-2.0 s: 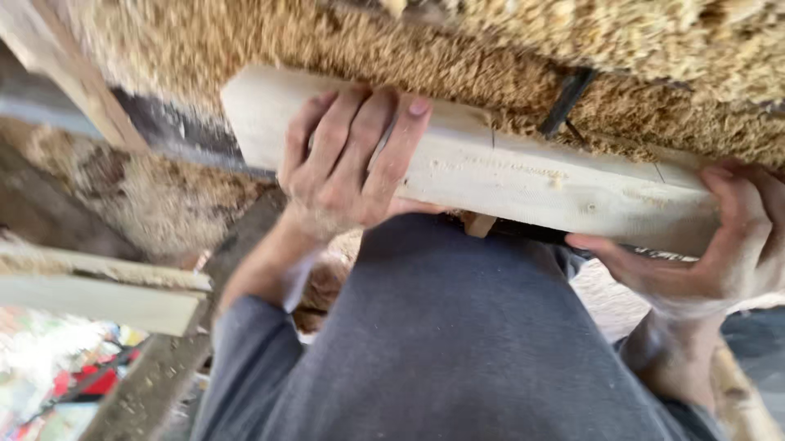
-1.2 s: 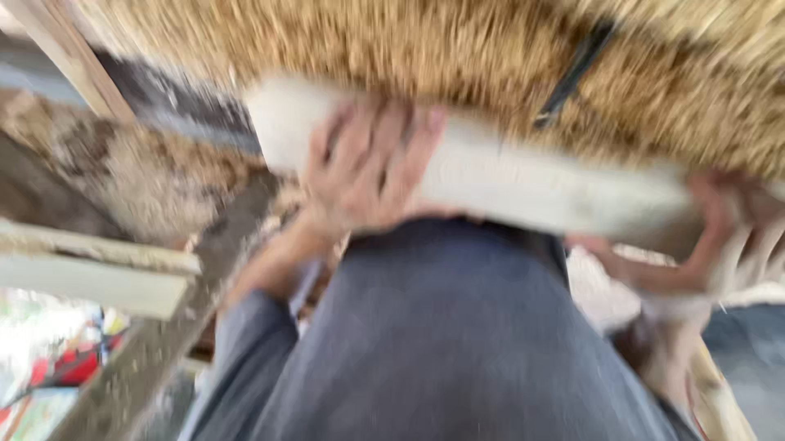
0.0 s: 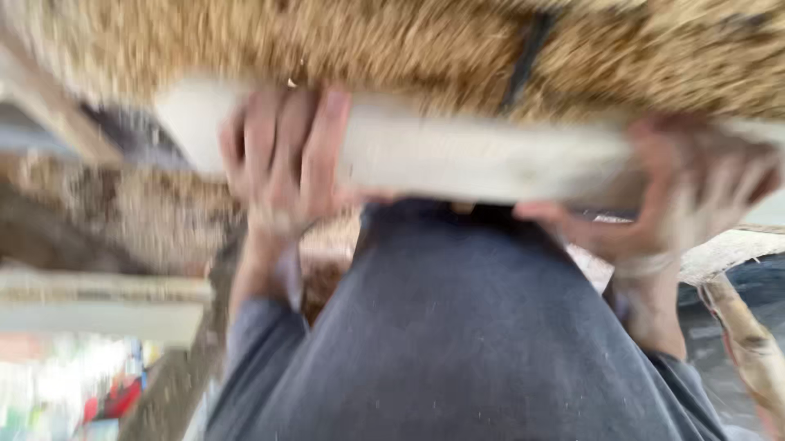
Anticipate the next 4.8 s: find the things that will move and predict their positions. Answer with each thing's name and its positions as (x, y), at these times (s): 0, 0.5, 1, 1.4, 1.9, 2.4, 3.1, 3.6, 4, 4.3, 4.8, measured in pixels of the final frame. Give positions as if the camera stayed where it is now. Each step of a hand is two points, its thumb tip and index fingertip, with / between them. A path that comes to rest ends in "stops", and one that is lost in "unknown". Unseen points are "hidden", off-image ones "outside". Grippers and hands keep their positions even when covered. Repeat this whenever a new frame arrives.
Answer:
pale wooden beam with mortise slots: (491, 159) (496, 126) (474, 162) (467, 144) (478, 148) (467, 169) (474, 153) (478, 153) (503, 168) (567, 163) (513, 152)
left hand: (396, 183)/(333, 82) (370, 150)/(309, 44) (356, 156)/(289, 63) (337, 153)/(268, 55) (358, 181)/(284, 92) (341, 179)/(260, 87) (371, 172)/(296, 75) (379, 179)/(312, 94) (405, 182)/(342, 86) (474, 193)/(438, 99) (395, 177)/(332, 87)
right hand: (533, 206)/(642, 139) (530, 191)/(631, 114) (494, 198)/(585, 125) (493, 190)/(590, 117) (500, 205)/(615, 126) (487, 207)/(588, 133) (521, 206)/(613, 129) (523, 207)/(621, 133) (553, 204)/(652, 138) (604, 209)/(724, 136) (555, 202)/(672, 132)

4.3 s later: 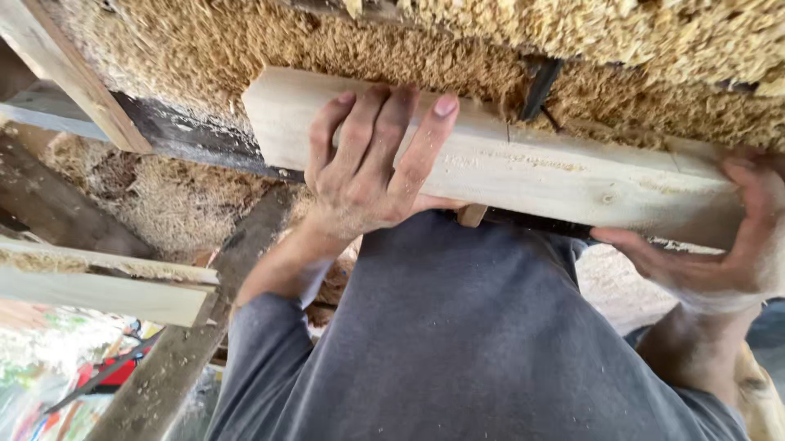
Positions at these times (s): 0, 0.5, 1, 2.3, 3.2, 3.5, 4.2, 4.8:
pale wooden beam with mortise slots: (564, 179) (513, 164) (570, 181) (467, 153) (494, 151) (482, 107) (572, 176) (480, 149)
left hand: (471, 201)/(440, 106) (397, 179)/(341, 88) (470, 197)/(435, 99) (343, 169)/(275, 58) (476, 144)/(429, 78) (398, 160)/(327, 31) (470, 182)/(431, 85) (364, 175)/(295, 64)
right hand: (601, 228)/(722, 165) (553, 217)/(671, 157) (604, 233)/(731, 171) (489, 196)/(599, 121) unknown

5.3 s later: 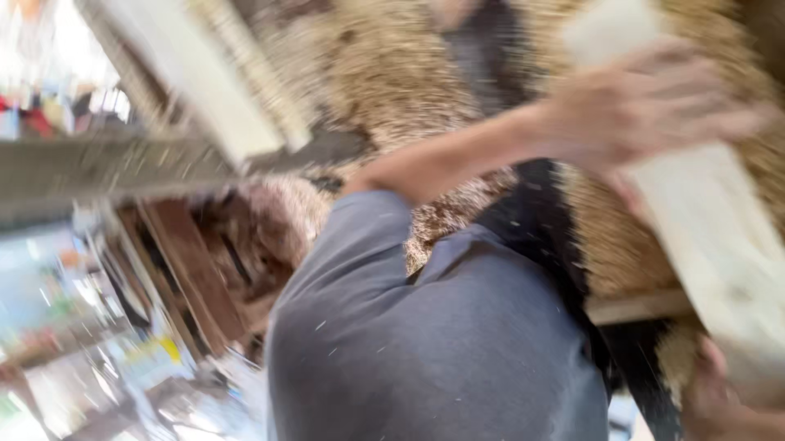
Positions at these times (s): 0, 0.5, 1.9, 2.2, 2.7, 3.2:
pale wooden beam with mortise slots: (718, 239) (675, 236) (688, 247) (693, 260) (653, 298) (642, 299)
left hand: (634, 213)/(736, 124) (615, 225)/(701, 124) (589, 220)/(623, 137) (599, 219)/(670, 112) (586, 239)/(645, 148) (572, 224)/(618, 148)

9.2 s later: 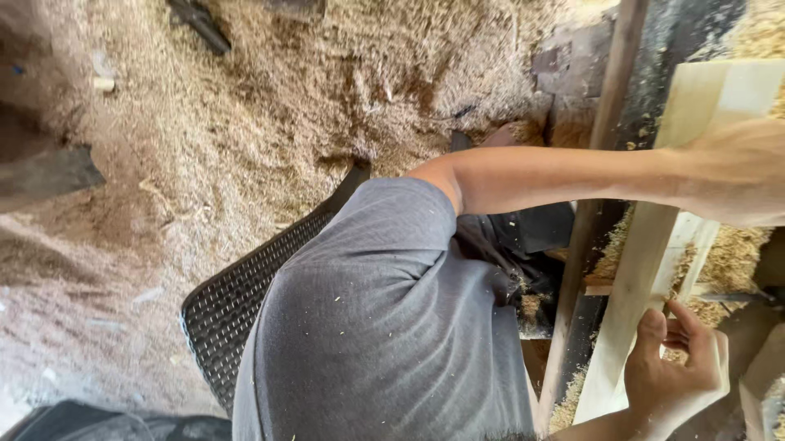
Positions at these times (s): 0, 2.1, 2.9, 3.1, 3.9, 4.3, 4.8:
pale wooden beam with mortise slots: (656, 260) (643, 295) (652, 271) (657, 279) (654, 275) stops
right hand: (654, 327)/(669, 321) (715, 361)/(719, 362) (655, 299)/(697, 297) (636, 296)/(691, 295) (625, 289)/(682, 293) stops

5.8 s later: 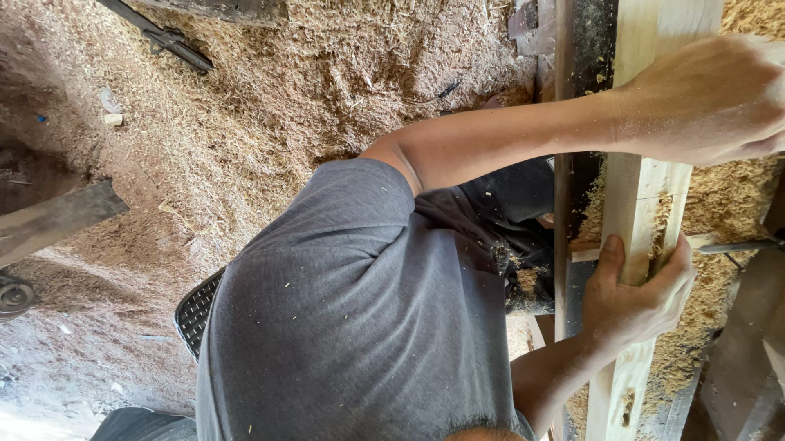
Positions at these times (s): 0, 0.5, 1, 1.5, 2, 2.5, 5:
pale wooden beam with mortise slots: (642, 233) (640, 232) (639, 232) (639, 232) (637, 228) (637, 222) (602, 278)
left hand: outside/(751, 119) outside/(760, 113) outside/(765, 117) outside outside/(764, 110) outside/(763, 102) (638, 20)/outside
right hand: (615, 245)/(676, 241) (610, 243)/(675, 239) (609, 243)/(676, 239) (607, 241)/(676, 240) (611, 238)/(675, 240) (609, 238)/(676, 240) (554, 334)/(596, 354)

